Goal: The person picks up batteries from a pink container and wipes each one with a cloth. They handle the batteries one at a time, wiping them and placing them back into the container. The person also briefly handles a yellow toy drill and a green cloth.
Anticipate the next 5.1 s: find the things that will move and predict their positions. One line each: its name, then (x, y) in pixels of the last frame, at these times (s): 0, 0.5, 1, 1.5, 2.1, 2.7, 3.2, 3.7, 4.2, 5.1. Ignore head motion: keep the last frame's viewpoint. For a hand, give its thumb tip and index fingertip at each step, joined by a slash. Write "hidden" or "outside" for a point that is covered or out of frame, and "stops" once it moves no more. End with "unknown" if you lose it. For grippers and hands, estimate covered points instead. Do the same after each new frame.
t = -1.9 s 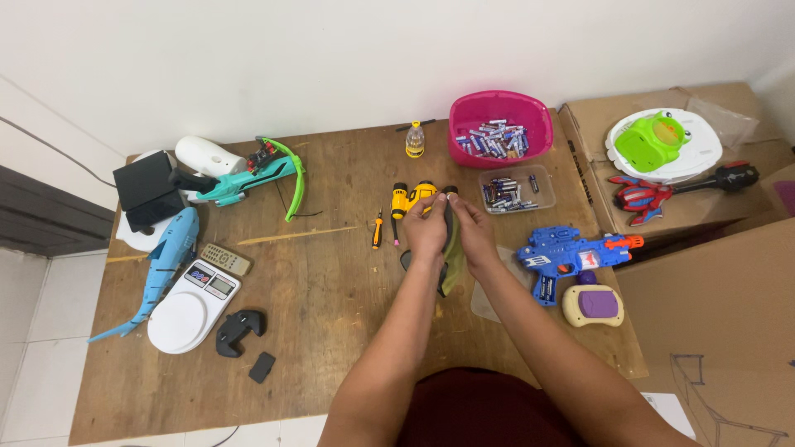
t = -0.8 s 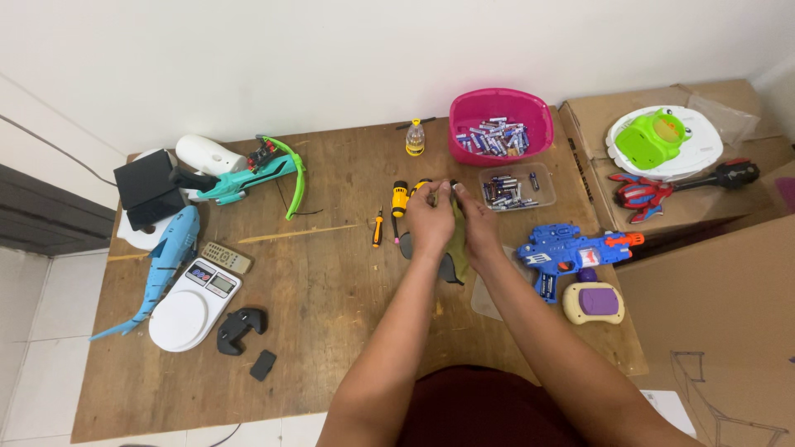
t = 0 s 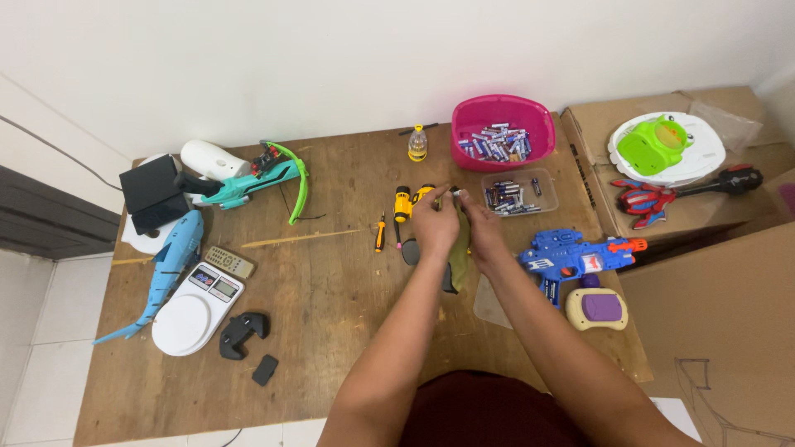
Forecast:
left hand: (449, 194)/(447, 188) (449, 195)/(447, 190) (444, 197)/(442, 195) (449, 201)/(447, 196) (446, 197)/(443, 193) (442, 203)/(438, 199) (442, 201)/(450, 203) (455, 207)/(463, 211) (457, 206)/(463, 214) (448, 199)/(442, 203)
right hand: (465, 193)/(455, 199) (460, 194)/(454, 206) (459, 198)/(447, 203) (462, 199)/(450, 199) (457, 199)/(444, 204) (465, 198)/(451, 196) (454, 211)/(446, 203) (462, 213)/(455, 202) (464, 214)/(457, 209) (469, 197)/(440, 205)

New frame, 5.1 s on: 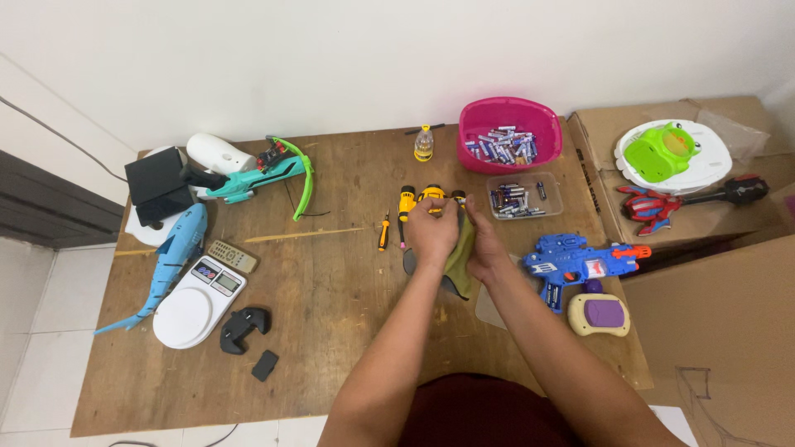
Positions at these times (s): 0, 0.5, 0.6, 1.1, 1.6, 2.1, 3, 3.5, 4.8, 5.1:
white and blue battery: (458, 200) (459, 199) (459, 199) (459, 200) (458, 201) (459, 205) (460, 208) (461, 207) (448, 209) (448, 215)
right hand: (474, 199)/(444, 206) (469, 197)/(448, 201) (468, 196)/(448, 202) (465, 198)/(444, 206) (473, 201)/(461, 205) (465, 206)/(462, 205) (468, 208)/(462, 206) (468, 210)/(465, 209) (454, 218)/(455, 212) (450, 219)/(451, 213)

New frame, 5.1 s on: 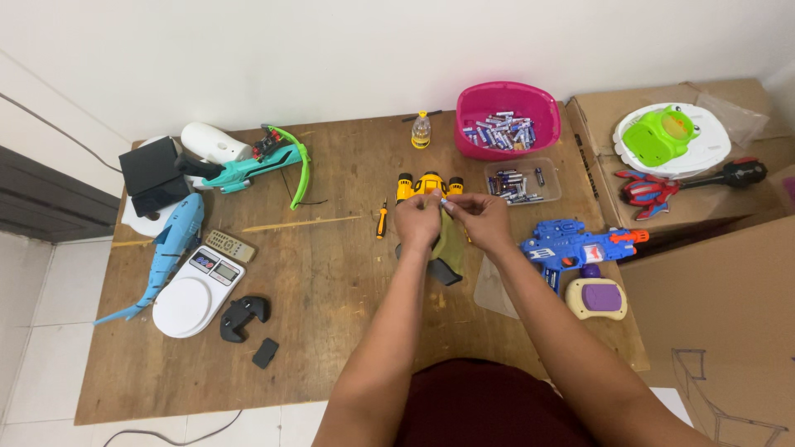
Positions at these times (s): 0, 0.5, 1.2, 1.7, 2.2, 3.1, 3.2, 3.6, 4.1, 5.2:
green cloth with dark backing: (447, 251) (442, 248) (442, 252) (444, 254) (440, 256) (399, 265) (388, 268) stops
white and blue battery: (446, 202) (449, 202) (448, 207) (444, 213) (446, 224) (494, 212) (478, 217) (445, 222) (425, 236) (467, 205)
yellow battery holder: hidden hidden hidden hidden hidden (441, 229) (441, 229) (442, 230) (444, 232) (472, 200)
left hand: (436, 192)/(434, 199) (446, 194)/(447, 205) (440, 200)/(444, 205) (434, 204)/(441, 206) (439, 215)/(444, 221) (371, 236)/(351, 225) (394, 224)/(383, 215) (451, 224)/(448, 225) (428, 241)/(420, 238) (468, 206)/(460, 207)
right hand: (448, 206)/(449, 201) (455, 208)/(454, 202) (457, 209)/(453, 205) (455, 218)/(452, 213) (454, 226)/(452, 223) (499, 221)/(494, 213) (483, 226)/(480, 217) (453, 235)/(452, 228) (437, 240)/(448, 222) (474, 211)/(475, 201)

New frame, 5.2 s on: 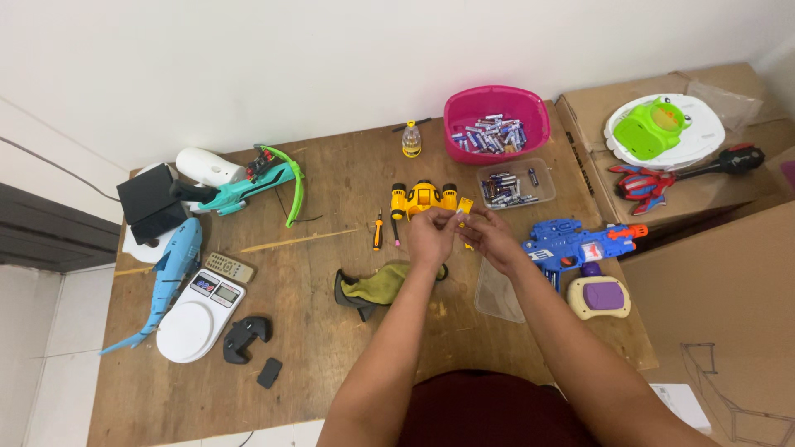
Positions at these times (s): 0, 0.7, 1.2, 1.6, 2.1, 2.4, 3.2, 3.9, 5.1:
white and blue battery: (458, 214) (451, 209) (449, 206) (446, 207) (447, 221) (444, 235) (449, 235) hidden hidden
yellow battery holder: (465, 207) (457, 208) (454, 208) (452, 209) (452, 222) (447, 235) (448, 235) hidden hidden
left hand: (459, 215)/(452, 216) (451, 210)/(443, 220) (447, 209)/(440, 220) (445, 212)/(431, 221) (444, 223)/(441, 230) (447, 245)/(442, 238) (449, 244)/(444, 239) (449, 219)/(443, 213) (476, 115)/(476, 119)
right hand: (467, 219)/(468, 208) (458, 221)/(461, 203) (454, 222)/(458, 203) (453, 224)/(456, 202) (454, 235)/(454, 212) (453, 242)/(450, 223) (454, 249)/(456, 245) (463, 232)/(461, 221) (477, 126)/(478, 115)

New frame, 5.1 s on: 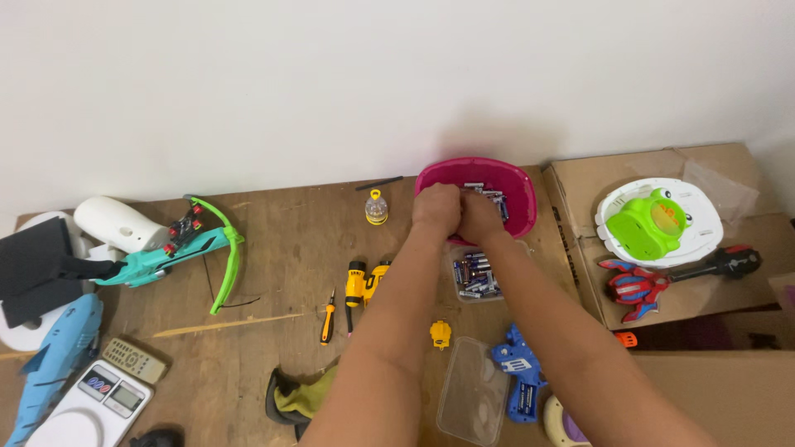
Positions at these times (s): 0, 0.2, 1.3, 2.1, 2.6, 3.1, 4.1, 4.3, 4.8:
green cloth with dark backing: (304, 397) (304, 397) (304, 397) (304, 397) (304, 397) (331, 399) (374, 365) (370, 375) (365, 356)
white and blue battery: hidden hidden hidden (453, 252) (393, 335) (389, 355) (399, 314) stops
left hand: (448, 200)/(449, 202) (449, 194)/(450, 198) (455, 211)/(458, 207) (446, 261)/(446, 251) (386, 352)/(379, 338) (359, 397)/(362, 372) (357, 320)/(369, 313) (370, 335)/(358, 310) (374, 335)/(365, 317)
right hand: (448, 214)/(450, 200) (448, 211)/(452, 198) (459, 202)/(454, 194) (448, 255)/(454, 243) (393, 349)/(390, 323) (386, 375)/(388, 344) (404, 334)/(400, 302) (404, 334)/(398, 305) (406, 325)/(400, 305)

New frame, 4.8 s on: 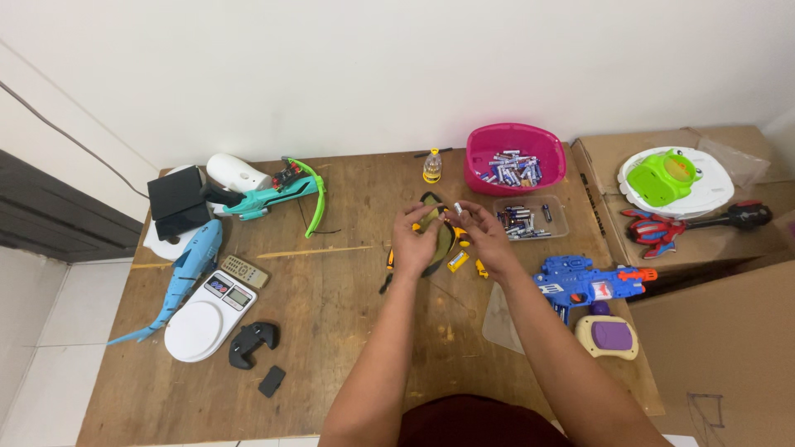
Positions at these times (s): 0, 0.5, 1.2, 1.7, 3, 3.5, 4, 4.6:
green cloth with dark backing: (434, 236) (446, 244) (443, 250) (453, 242) (451, 224) (458, 221) (462, 220) (447, 216)
white and blue battery: (458, 209) (455, 202) (464, 201) (470, 196) (469, 202) (475, 201) (496, 197) (519, 193)
left hand: (441, 218)/(434, 207) (448, 228)/(433, 199) (421, 202)/(424, 205) (457, 205)/(455, 193) (461, 210)/(460, 196) (467, 208)/(465, 196) (470, 209)/(467, 197) (455, 201)/(453, 192)
right hand: (465, 216)/(459, 207) (453, 210)/(455, 198) (471, 204)/(459, 199) (487, 195)/(457, 197) (481, 199)/(458, 201) (485, 196)/(465, 200) (480, 200)/(464, 201) (537, 193)/(513, 192)

